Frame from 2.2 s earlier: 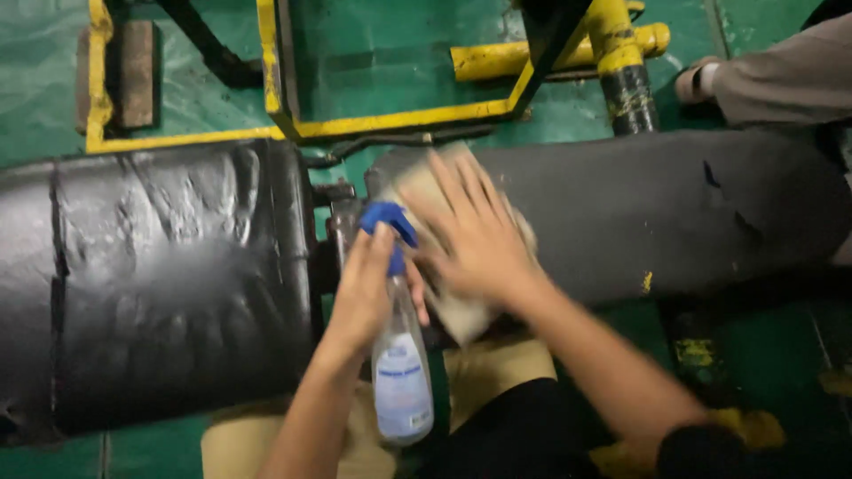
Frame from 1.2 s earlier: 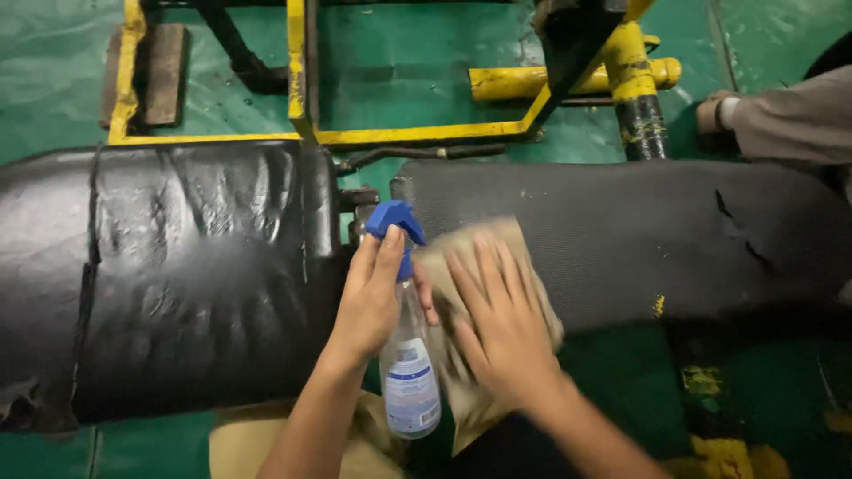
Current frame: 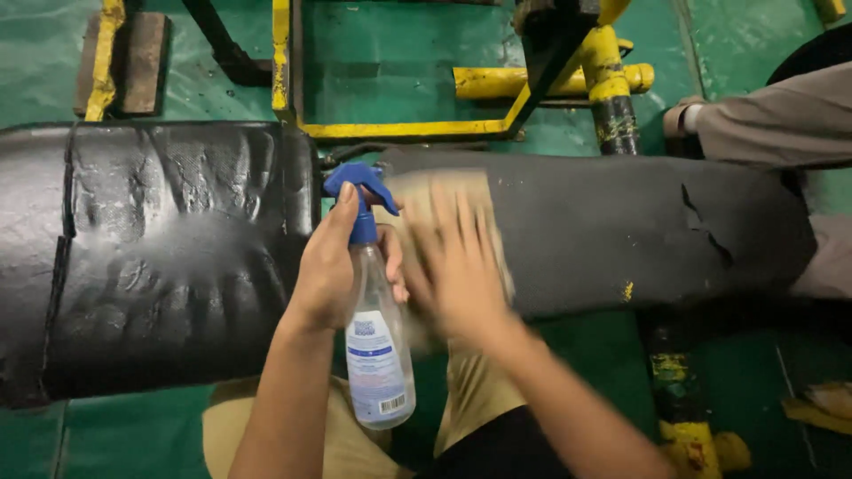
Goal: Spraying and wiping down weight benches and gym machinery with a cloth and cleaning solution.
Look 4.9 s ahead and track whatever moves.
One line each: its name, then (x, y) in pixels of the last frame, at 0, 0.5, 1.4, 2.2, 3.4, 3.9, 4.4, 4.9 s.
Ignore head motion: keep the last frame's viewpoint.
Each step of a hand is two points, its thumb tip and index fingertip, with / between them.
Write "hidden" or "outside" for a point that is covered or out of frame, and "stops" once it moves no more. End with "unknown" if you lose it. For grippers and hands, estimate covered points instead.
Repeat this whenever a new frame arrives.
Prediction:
clear spray bottle with blue trigger: (373, 309) (368, 313) (493, 321) (485, 314) (487, 317) (487, 321) stops
beige cleaning cloth: (450, 246) (414, 173) (591, 333) (553, 301) (547, 291) (547, 291) (547, 291) (551, 197)
left hand: (344, 187)/(398, 206) (351, 195)/(399, 213) (513, 216)/(514, 255) (472, 235)/(493, 229) (484, 234)/(495, 231) (482, 234)/(497, 230) (479, 232)/(498, 223) (478, 242)/(495, 242)
right hand: (405, 265)/(412, 201) (384, 187)/(390, 141) (599, 332)/(602, 296) (524, 321)/(523, 268) unknown

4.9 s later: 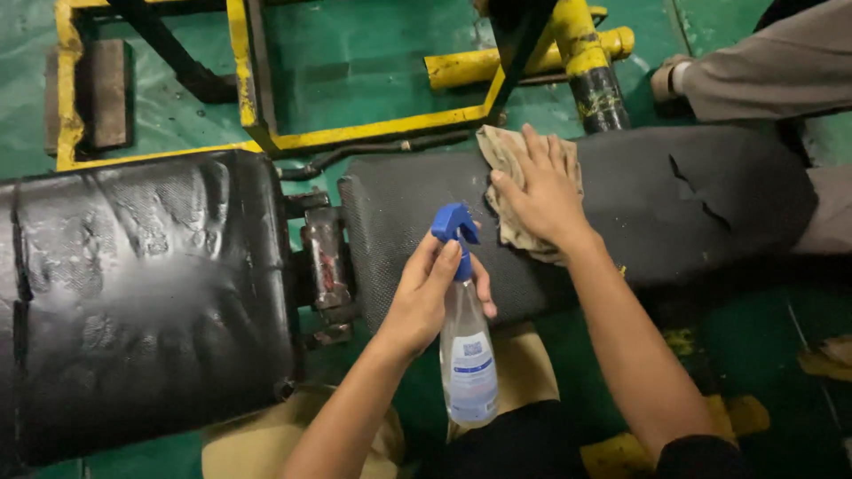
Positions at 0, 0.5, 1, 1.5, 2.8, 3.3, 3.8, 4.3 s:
clear spray bottle with blue trigger: (466, 326) (449, 345) (457, 342) (521, 343) (480, 360) (536, 341) (560, 339) (535, 355)
beige cleaning cloth: (530, 190) (533, 273) (546, 266) (733, 296) (530, 277) (570, 254) (632, 264) (595, 298)
left hand: (451, 244)/(470, 241) (442, 265)/(477, 259) (452, 267)/(491, 269) (539, 276)/(543, 279) (465, 285)/(485, 280) (542, 286)/(549, 270) (570, 258)/(578, 272) (523, 275)/(549, 283)
right hand: (497, 189)/(507, 144) (509, 280)/(511, 229) (553, 263)/(549, 235) (626, 317)/(630, 287) (496, 287)/(492, 240) (544, 250)/(556, 208) (604, 269)/(599, 226) (554, 308)/(557, 254)

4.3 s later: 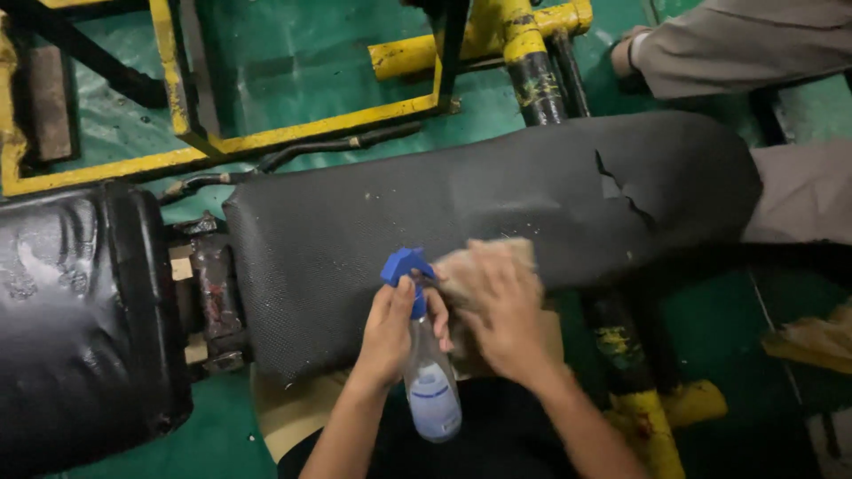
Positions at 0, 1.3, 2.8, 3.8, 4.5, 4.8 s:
clear spray bottle with blue trigger: (425, 354) (419, 348) (398, 365) (295, 249) (312, 255) (300, 242)
beige cleaning cloth: (489, 290) (519, 234) (530, 172) hidden (347, 174) (352, 191)
left hand: (407, 274)/(444, 277) (402, 312)/(419, 270) (372, 316)/(408, 286) (270, 146)/(290, 116) (261, 188)/(286, 172) (236, 185)/(258, 157)
right hand: (459, 301)/(455, 246) (498, 216)/(508, 170) (502, 156)/(526, 115) (349, 126)/(350, 107) (295, 137)/(318, 136) (332, 191)/(313, 150)

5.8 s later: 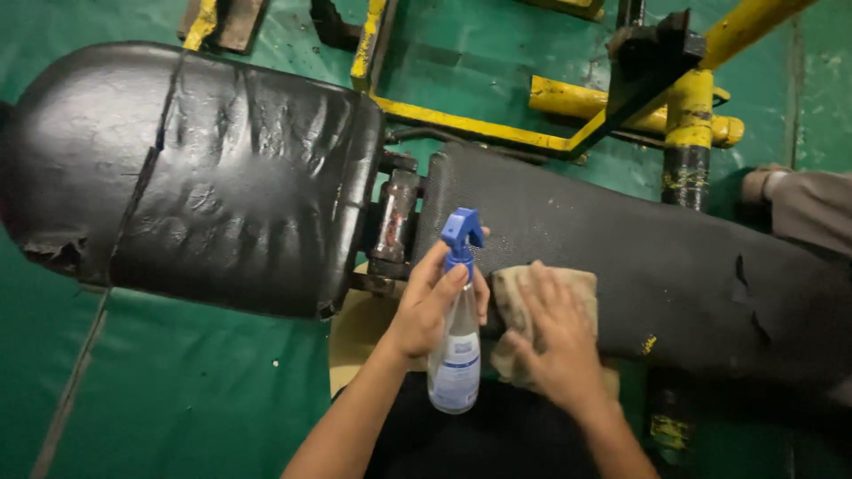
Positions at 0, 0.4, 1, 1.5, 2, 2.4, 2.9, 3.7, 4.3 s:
clear spray bottle with blue trigger: (459, 319) (458, 354) (360, 411) (496, 236) (525, 215) (500, 253) (494, 257) (518, 231) (514, 226)
beige cleaning cloth: (546, 319) (453, 182) (414, 253) (401, 239) (414, 278) (409, 354) (413, 298) (421, 185) (415, 238)
left hand: (463, 269)/(484, 235) (475, 316)/(507, 284) (362, 378)/(407, 315) (442, 233)/(407, 171) (392, 295)/(387, 265) (368, 323)/(401, 304) (386, 310)/(410, 297) (468, 193)/(439, 144) (454, 255)/(430, 206)
right hand: (510, 328)/(520, 271) (423, 165)/(425, 135) (379, 241)/(385, 202) (491, 245)/(476, 162) (545, 196)/(485, 122) (507, 205)/(438, 181) (479, 207)/(437, 205) (544, 157)/(476, 146) (532, 150)/(469, 144)

